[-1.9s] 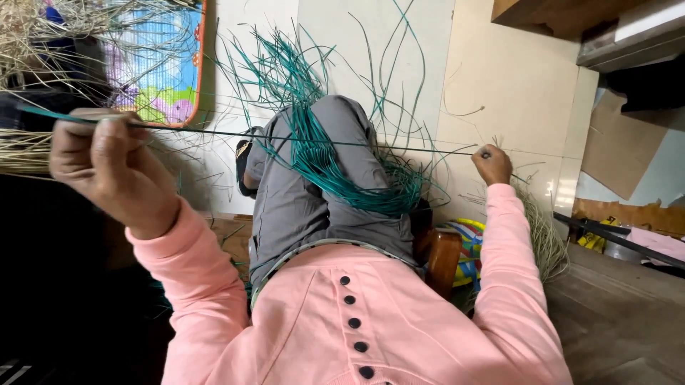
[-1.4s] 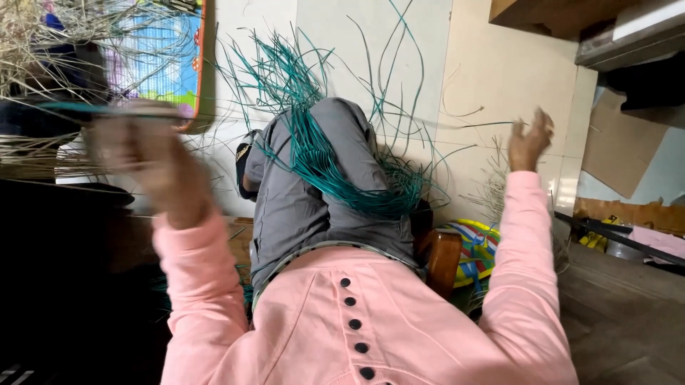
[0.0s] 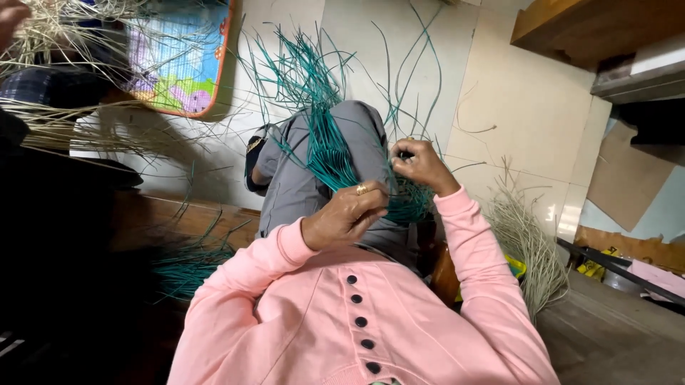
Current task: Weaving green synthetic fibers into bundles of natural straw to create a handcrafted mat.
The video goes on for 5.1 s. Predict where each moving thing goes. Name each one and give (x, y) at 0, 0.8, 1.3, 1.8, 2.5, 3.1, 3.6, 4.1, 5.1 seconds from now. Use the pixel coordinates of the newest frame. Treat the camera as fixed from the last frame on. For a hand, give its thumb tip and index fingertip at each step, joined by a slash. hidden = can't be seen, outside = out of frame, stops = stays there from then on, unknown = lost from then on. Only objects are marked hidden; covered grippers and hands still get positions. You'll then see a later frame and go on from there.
long green fiber strand: (387, 184) (285, 213) (252, 222) (322, 196) (383, 172) (380, 183) (374, 215) (341, 229) (340, 182)
left hand: (387, 209)/(383, 214) (233, 231)/(249, 230) (21, 273)/(39, 256) unknown
right hand: (393, 160)/(392, 158) (427, 170)/(431, 172) (452, 195)/(454, 198) (469, 206)/(471, 206) (402, 171)/(399, 167) (392, 165)/(391, 163) (438, 142)/(440, 143) (517, 155)/(521, 156) (345, 185)/(335, 178)

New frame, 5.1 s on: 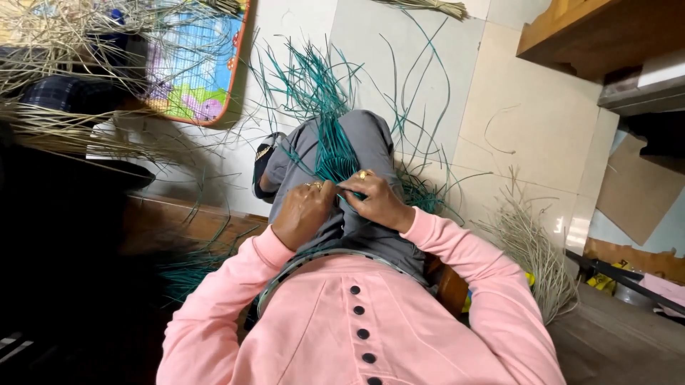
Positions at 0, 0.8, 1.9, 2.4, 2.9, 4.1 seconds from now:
long green fiber strand: (338, 188) (344, 230) (355, 159) (348, 157) (354, 162) (346, 138)
left hand: (332, 190)/(327, 196) (321, 228)/(315, 230) (332, 154)/(337, 150) (344, 160)/(353, 148) (328, 104)/(336, 114) (171, 56)/(192, 61)
right hand: (344, 190)/(334, 184) (433, 122)/(434, 122) (393, 130)/(393, 126) (352, 159)/(348, 152) (388, 184)/(395, 189) (544, 202)/(540, 209)

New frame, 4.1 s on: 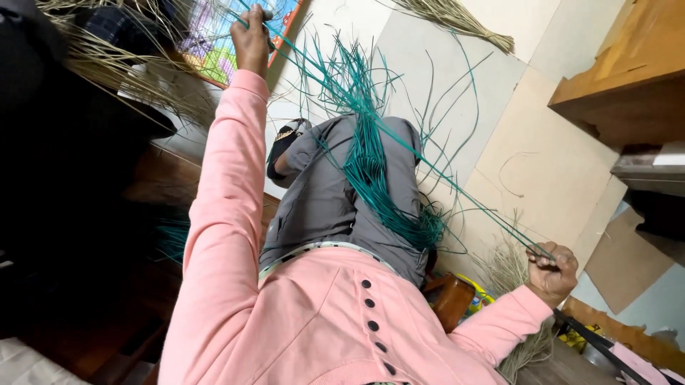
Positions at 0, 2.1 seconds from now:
right hand: (560, 257)/(554, 263) (382, 177)/(381, 174)

